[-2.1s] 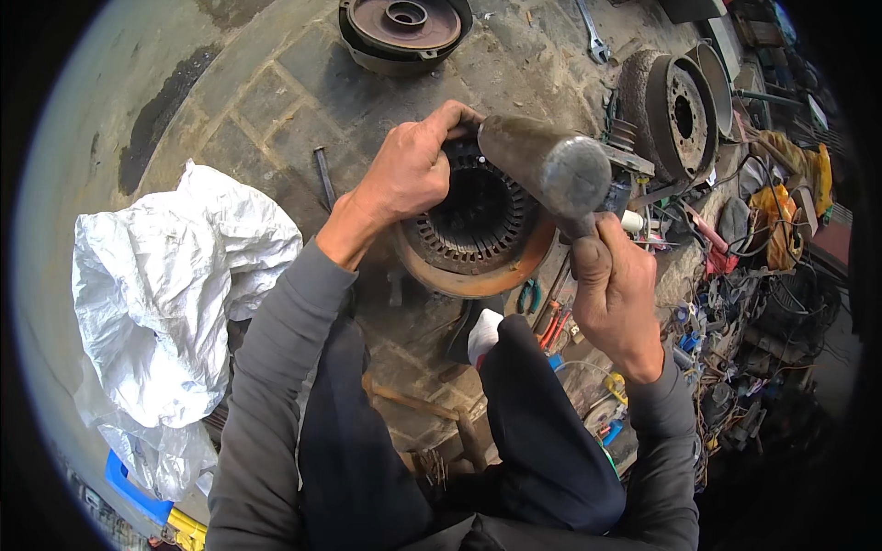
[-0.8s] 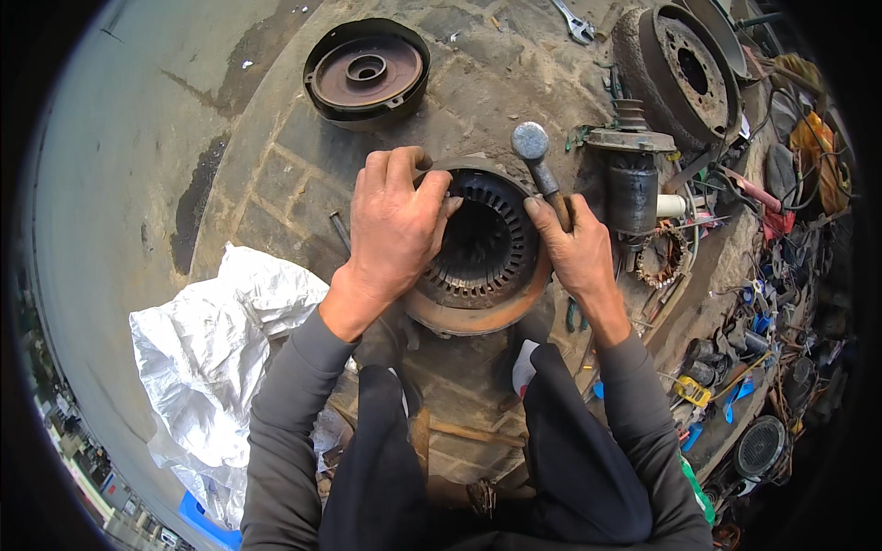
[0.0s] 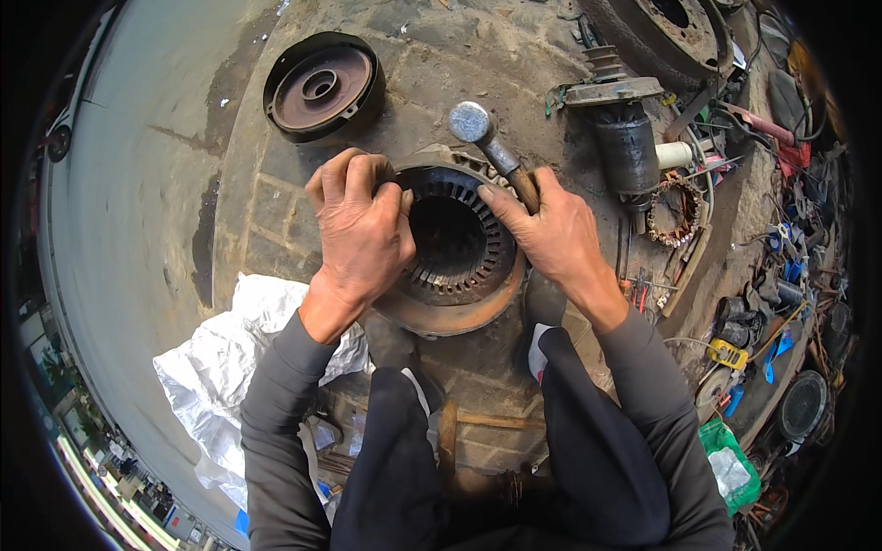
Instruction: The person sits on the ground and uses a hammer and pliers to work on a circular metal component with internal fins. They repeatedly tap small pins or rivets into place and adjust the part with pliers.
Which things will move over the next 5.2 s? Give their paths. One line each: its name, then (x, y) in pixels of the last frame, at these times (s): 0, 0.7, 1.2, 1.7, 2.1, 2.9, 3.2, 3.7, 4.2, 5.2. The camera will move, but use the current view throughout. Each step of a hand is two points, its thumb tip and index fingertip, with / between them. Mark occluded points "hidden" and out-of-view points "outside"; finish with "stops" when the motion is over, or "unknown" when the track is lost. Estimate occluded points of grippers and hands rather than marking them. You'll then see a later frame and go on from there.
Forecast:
steel hammer with wooden handle: (500, 157) (487, 154) (471, 150) (462, 147) (477, 151) (566, 190) (564, 214) (571, 213) hidden hidden
round finned motor housing with slotted core: (448, 242) (438, 241) (435, 240) (421, 237) (425, 243) (437, 237) (443, 240) (442, 239) (417, 248) (433, 250)
left hand: (403, 201)/(393, 196) (391, 181)/(374, 207) (380, 193)/(363, 205) (336, 178)/(321, 198) (361, 185)/(340, 207) (380, 189)/(369, 200) (394, 191)/(381, 206) (396, 207)/(396, 192) (370, 200)/(368, 174) (383, 197)/(375, 175)
right hand: (482, 195)/(529, 202) (470, 194)/(516, 191) (456, 195)/(498, 188) (444, 187)/(482, 177) (452, 193)/(496, 182) (548, 207)/(554, 220) (549, 234)/(554, 243) (565, 226)/(579, 225) (407, 204)/(446, 189) (422, 177)/(464, 185)

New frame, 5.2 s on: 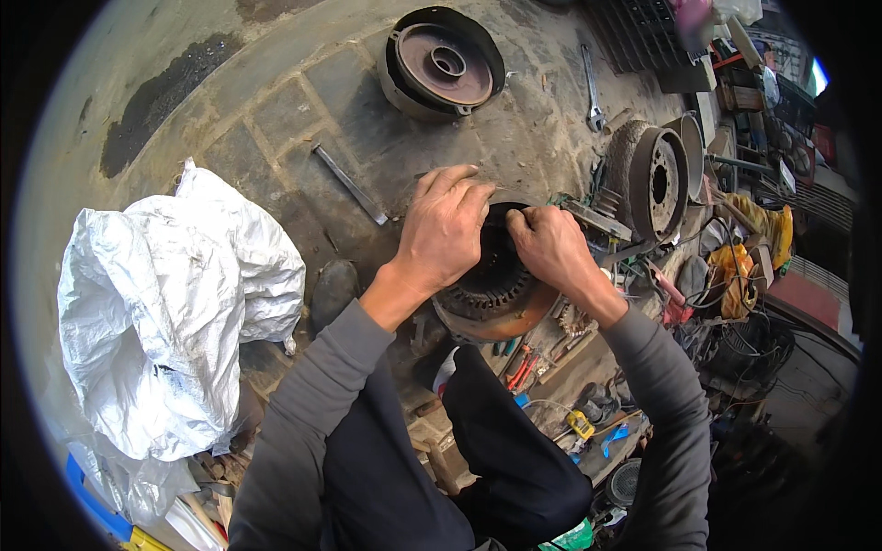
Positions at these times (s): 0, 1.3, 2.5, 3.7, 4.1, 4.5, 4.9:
round finned motor housing with slotted core: (493, 270) (478, 290) (504, 298) stops
green-handled needle-nose pliers: (511, 346) hidden (516, 333) (578, 309) (567, 305) (561, 306) (560, 306)
left hand: (481, 206)/(490, 186) (539, 224)/(524, 209) (479, 279)/(506, 251) (486, 277)/(506, 254) (485, 278)/(507, 254) (481, 278)/(506, 253) (478, 272)/(507, 251)
right hand: (512, 212)/(523, 234) (544, 312)/(524, 290) (508, 342)/(509, 341) (591, 322)/(584, 283) (577, 311)/(577, 281) (569, 312)/(576, 298) (559, 313)/(565, 284)

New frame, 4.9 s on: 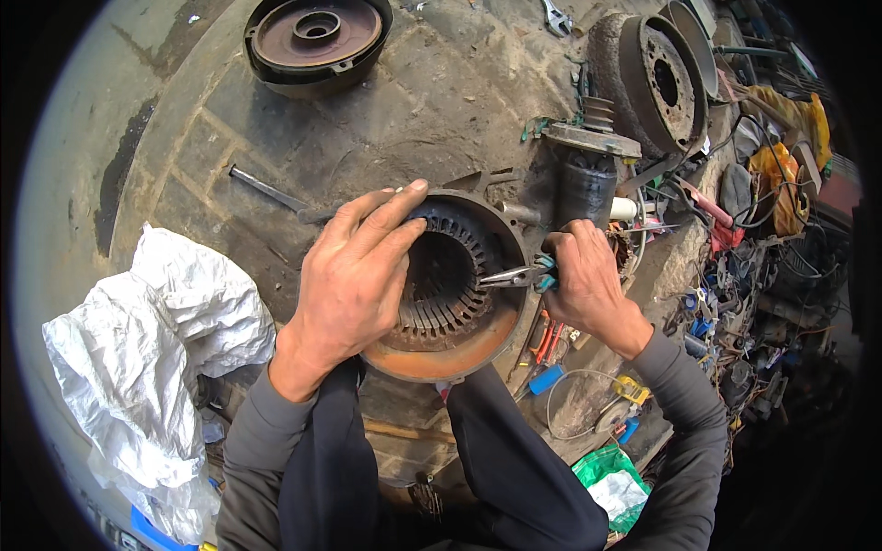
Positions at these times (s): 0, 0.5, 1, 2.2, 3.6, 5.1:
green-handled needle-nose pliers: (531, 275) (527, 275) (530, 272) (586, 284) (537, 296) (519, 291)
small steel pin: (484, 282) (483, 282) (482, 282) (519, 282) (506, 284) (503, 243)
left hand: (392, 256)/(417, 221) (394, 257)/(419, 222) (394, 257)/(417, 224) (454, 294)/(483, 246) (474, 283)/(494, 272) (492, 243)/(491, 238)
right hand: (554, 276)/(548, 238) (573, 265)/(561, 227) (557, 270)/(556, 249) (581, 295)/(591, 251) (565, 316)/(575, 271) (508, 301)/(527, 298)

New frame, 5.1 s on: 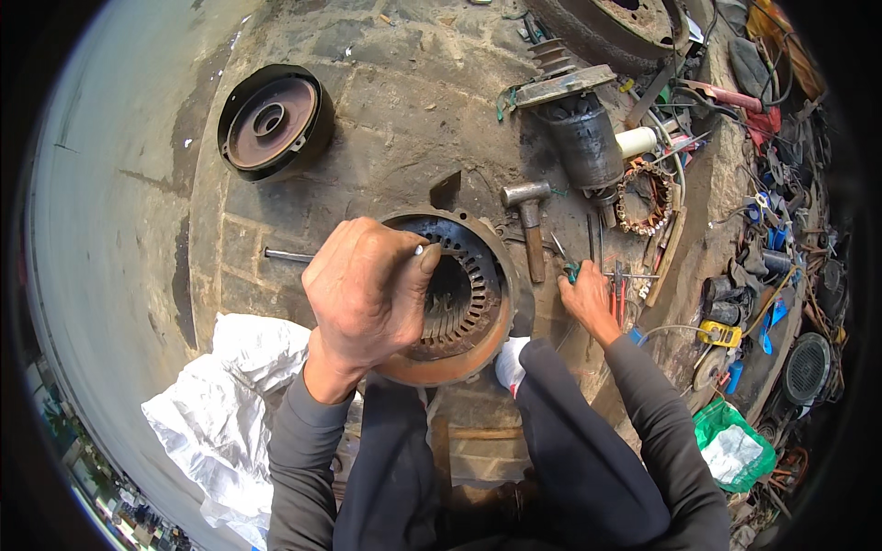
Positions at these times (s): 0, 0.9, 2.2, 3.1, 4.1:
steel hammer with wooden handle: (531, 223) (534, 218) (558, 354) (599, 418) (550, 355)
green-handled needle-nose pliers: (569, 266) hidden (570, 284) stops
small steel pin: (419, 251) (474, 263) hidden (512, 285) hidden
left hand: (429, 249)/(414, 249) (465, 275)/(470, 254) (494, 290)/(497, 280) (495, 290)/(491, 280) (488, 289)/(482, 281)
right hand: (561, 278)/(581, 270) (538, 258)/(543, 256) (599, 357)/(607, 342) (606, 371)/(601, 352) (584, 353)/(593, 343)

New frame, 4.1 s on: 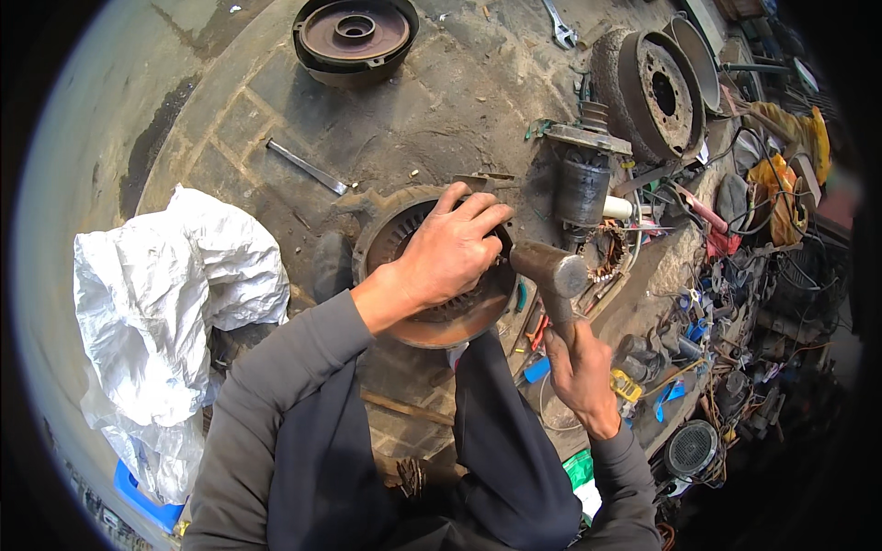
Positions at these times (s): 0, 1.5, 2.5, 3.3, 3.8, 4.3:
steel hammer with wooden handle: (558, 306) (502, 270) (503, 268) (583, 284) (598, 326) (578, 331)
small steel pin: hidden (479, 205) (477, 204) (497, 235) (500, 247) (493, 243)
left hand: (485, 257)/(483, 248) (479, 212)/(494, 196) (474, 214)/(487, 200) (475, 239)/(482, 225) (478, 246)/(481, 236) (475, 243)/(476, 234)
right hand: (543, 336)/(553, 330) (495, 277)/(486, 290) (497, 278)/(487, 292) (575, 322)/(574, 322) (568, 338)/(573, 314) (543, 334)/(551, 316)

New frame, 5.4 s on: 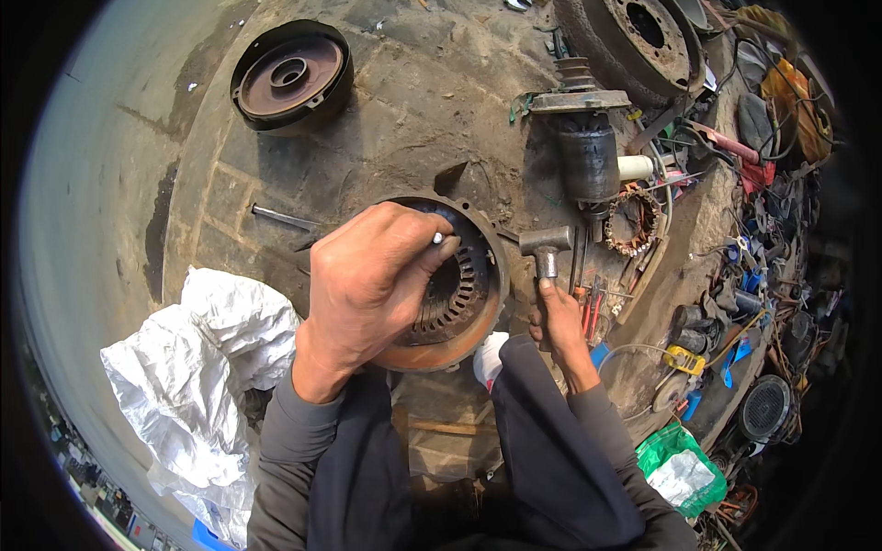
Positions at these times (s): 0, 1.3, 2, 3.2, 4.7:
steel hammer with wooden handle: (547, 266) (550, 260) (576, 286) (565, 274) (558, 285)
small steel pin: (437, 238) (468, 231) (484, 251) hidden hidden
left hand: (436, 241)/(440, 226) (460, 242)/(459, 222) (472, 258)/(468, 240) (467, 257)/(474, 234) (431, 255)/(465, 210)
right hand: (544, 278)/(534, 300) (549, 274)/(539, 298) (573, 332)/(584, 318) (571, 322)/(586, 315) (553, 324)/(565, 310)

